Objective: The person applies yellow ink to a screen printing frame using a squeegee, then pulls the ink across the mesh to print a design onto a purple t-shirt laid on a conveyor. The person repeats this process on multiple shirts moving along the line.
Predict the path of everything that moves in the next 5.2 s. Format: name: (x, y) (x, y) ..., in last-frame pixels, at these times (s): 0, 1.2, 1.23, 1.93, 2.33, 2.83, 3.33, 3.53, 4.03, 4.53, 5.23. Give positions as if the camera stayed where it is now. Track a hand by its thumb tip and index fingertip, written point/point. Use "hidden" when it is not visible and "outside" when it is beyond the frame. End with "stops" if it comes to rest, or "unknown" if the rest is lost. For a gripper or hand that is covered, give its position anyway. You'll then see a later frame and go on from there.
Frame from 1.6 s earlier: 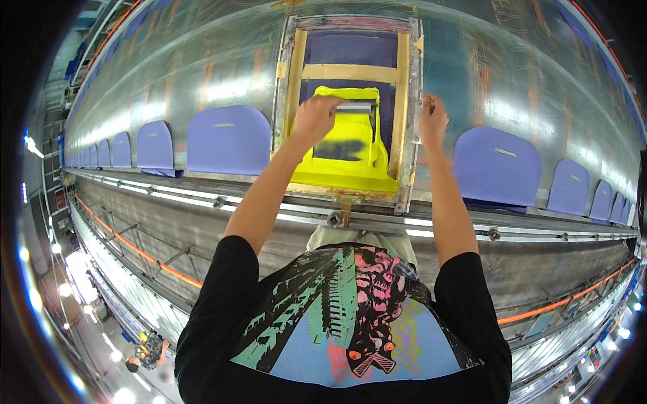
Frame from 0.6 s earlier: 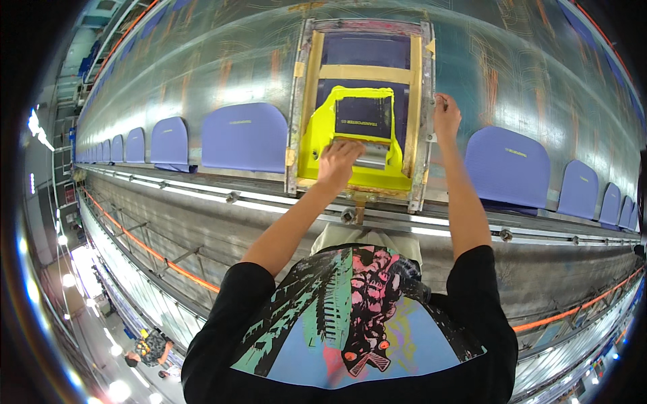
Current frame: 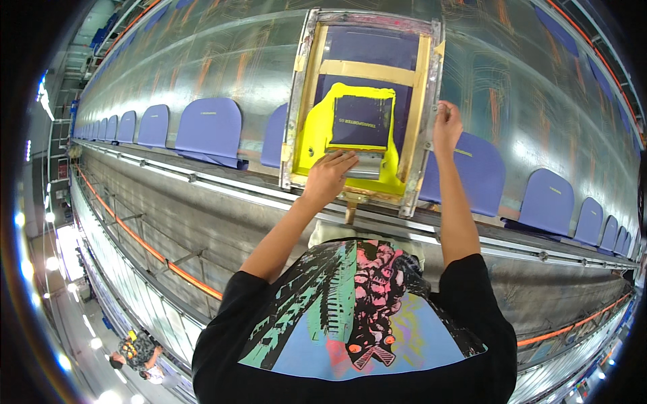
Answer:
screen printing frame with yellow ink: (364, 107) (356, 108) (356, 109) (366, 106) (364, 118) (337, 127) (336, 112) (340, 110) (334, 109) (320, 125) (296, 105)
metal-handled squeegee: (355, 162) (344, 150) (344, 148) (359, 157) (353, 175) (321, 188) (337, 101) (335, 127) (333, 103) (311, 176) (290, 163)
left hand: (344, 173)/(358, 158) (335, 144)/(347, 140) (335, 148)/(347, 144) (350, 161)/(362, 152) (342, 186)/(356, 172) (309, 199)/(323, 185) (323, 104)/(335, 99) (324, 130)/(335, 125) (320, 106)/(333, 99) (303, 184)/(313, 174) (276, 181)/(288, 161)
right hand: (442, 105)/(441, 104) (433, 106)/(433, 105) (433, 108)/(434, 107) (448, 100)/(448, 100) (450, 118)/(448, 116) (410, 122)/(409, 120) (408, 108)/(407, 106) (411, 108)/(410, 107) (405, 104)/(404, 104) (402, 107)/(402, 106) (368, 86)/(366, 85)

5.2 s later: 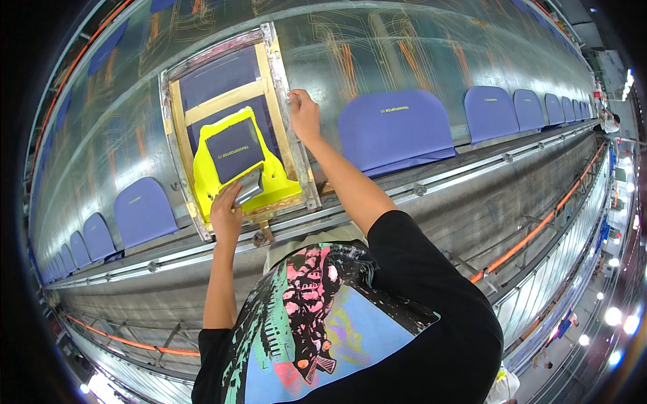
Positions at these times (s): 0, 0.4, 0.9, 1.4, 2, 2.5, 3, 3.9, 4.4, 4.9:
screen printing frame with yellow ink: (233, 133) (408, 115) (428, 117) (420, 116) (379, 126) (335, 121) (335, 120) (339, 118) (359, 112) (332, 118)
metal-handled squeegee: (242, 187) (412, 162) (435, 160) (423, 137) (387, 191) (337, 187) (336, 113) (344, 138) (367, 173) (336, 181)
left hand: (234, 207)/(239, 186) (401, 174)/(413, 161) (425, 168)/(437, 158) (413, 139)/(422, 132) (376, 204)/(388, 185) (330, 204)/(340, 184) (320, 119)/(333, 110) (330, 145)/(342, 136) (357, 185)/(367, 168) (326, 198)/(337, 179)
right hand: (292, 96)/(291, 95) (463, 101)/(459, 98) (482, 110)/(478, 107) (475, 105)/(471, 105) (456, 102)/(452, 99) (409, 96)/(406, 94) (413, 95)/(409, 94) (415, 93)/(412, 92) (436, 89)/(433, 88) (408, 95)/(405, 94)

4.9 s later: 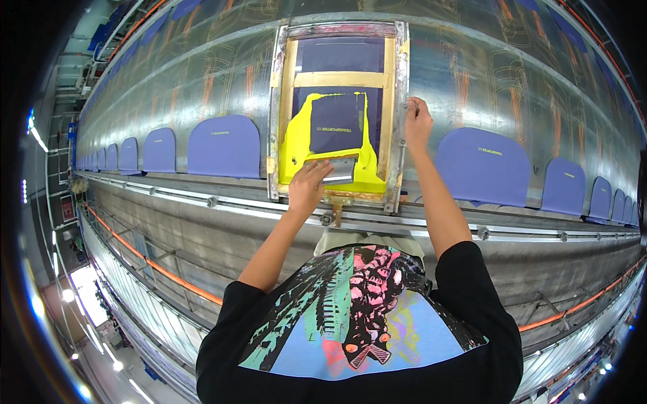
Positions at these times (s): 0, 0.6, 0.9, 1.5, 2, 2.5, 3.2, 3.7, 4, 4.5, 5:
screen printing frame with yellow ink: (339, 112) (340, 116) (344, 115) (344, 116) (336, 116) (340, 112) (330, 121) (330, 118) (346, 118) (324, 116) (320, 119)
metal-handled squeegee: (331, 169) (337, 107) (336, 157) (341, 144) (333, 166) (330, 173) (327, 142) (329, 109) (342, 158) (324, 165) (311, 181)
left hand: (319, 182)/(331, 166) (322, 112)/(336, 104) (325, 160)/(338, 155) (330, 148)/(342, 142) (323, 175)/(334, 164) (320, 184)/(331, 170) (318, 147)/(328, 139) (318, 115)/(329, 108) (335, 162)/(344, 157) (316, 175)/(325, 162) (301, 192)/(311, 178)
right hand: (412, 102)/(411, 101) (413, 105)/(411, 103) (418, 106)/(416, 105) (417, 105)/(415, 102) (412, 106)/(411, 104) (409, 102)/(408, 100) (399, 108)/(398, 106) (397, 106)/(398, 104) (415, 106)/(414, 105) (393, 107)/(392, 106) (386, 106)/(386, 104)

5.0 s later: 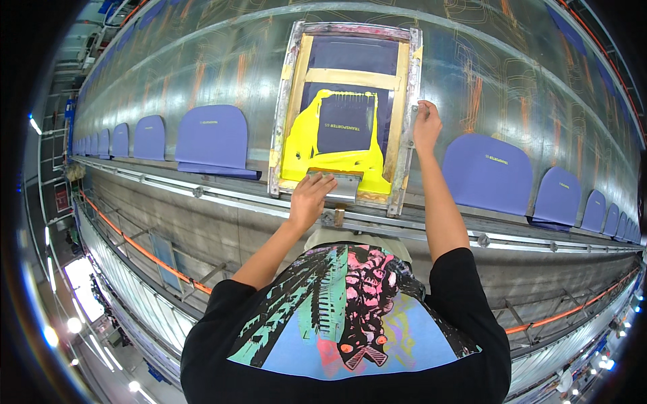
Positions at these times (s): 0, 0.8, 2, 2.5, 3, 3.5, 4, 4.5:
screen printing frame with yellow ink: (347, 113) (350, 124) (326, 102) (326, 113) (319, 122) (322, 112) (347, 110) (311, 110)
metal-handled squeegee: (334, 184) (345, 148) (320, 157) (313, 174) (311, 145) (319, 97) (343, 163) (305, 164)
left hand: (321, 195)/(335, 181) (331, 153)/(342, 146) (310, 166)/(321, 154) (301, 182)/(314, 170) (301, 150)/(312, 144) (303, 100)/(317, 92) (330, 171)/(342, 158) (298, 173)/(307, 159)
right hand: (422, 104)/(421, 103) (425, 120)/(424, 118) (404, 94)/(403, 93) (400, 99)/(399, 98) (394, 109)/(393, 108) (395, 101)/(395, 100) (433, 93)/(432, 91) (387, 99)/(386, 98)

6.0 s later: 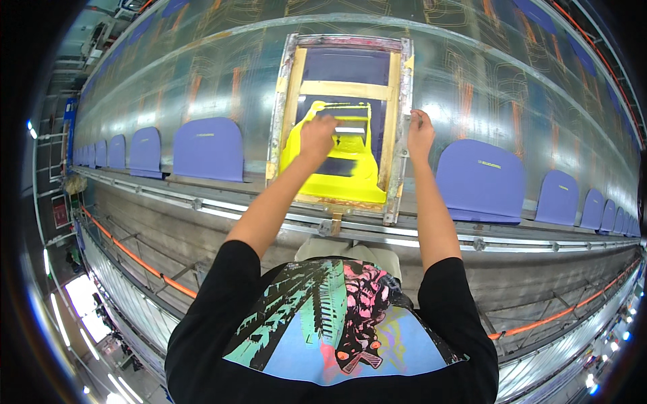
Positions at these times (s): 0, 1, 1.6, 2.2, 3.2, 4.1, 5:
screen printing frame with yellow ink: (341, 124) (332, 116) (326, 113) stops
metal-handled squeegee: (341, 125) (319, 171) (322, 104) (324, 95) (318, 167) (323, 98) (320, 143)
left hand: (326, 133)/(340, 125) (308, 182)/(320, 167) (309, 110)/(321, 103) (310, 102)/(323, 94) (308, 179)/(319, 162) (307, 104)/(322, 96) (311, 147)/(322, 141)
right hand: (415, 113)/(414, 112) (406, 108)/(405, 106) (403, 103)/(402, 103) (404, 101)/(403, 101) stops

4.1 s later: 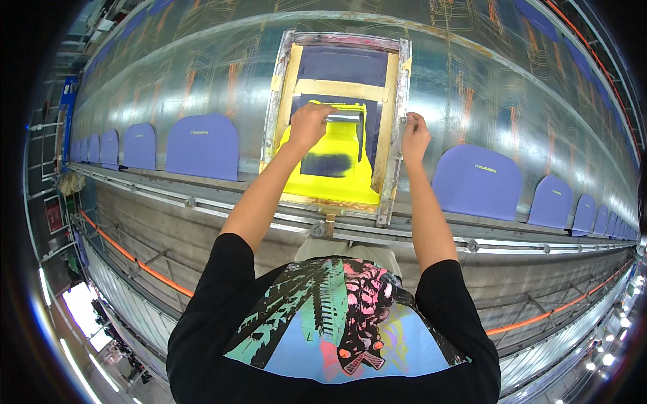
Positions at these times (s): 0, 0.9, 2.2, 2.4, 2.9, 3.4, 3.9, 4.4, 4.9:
screen printing frame with yellow ink: (337, 123) (337, 126) (332, 133) (330, 130) (334, 129) (359, 128) (337, 117) (342, 129) (338, 127)
metal-handled squeegee: (337, 116) (334, 161) (323, 149) (325, 130) (330, 117) (355, 179) (325, 170) (328, 189) (330, 159)
left hand: (321, 122)/(336, 114) (325, 165)/(336, 159) (311, 155)/(324, 147) (313, 135)/(325, 127) (315, 123)/(327, 116) (345, 184)/(356, 173) (316, 180)/(327, 168) (317, 194)/(329, 184) (320, 160)/(332, 154)
right hand: (412, 116)/(410, 115) (416, 117)/(414, 115) (409, 128)/(409, 126) (406, 127)/(405, 125) (408, 126)/(406, 126) (440, 116)/(439, 115) (414, 119)/(414, 117) stops

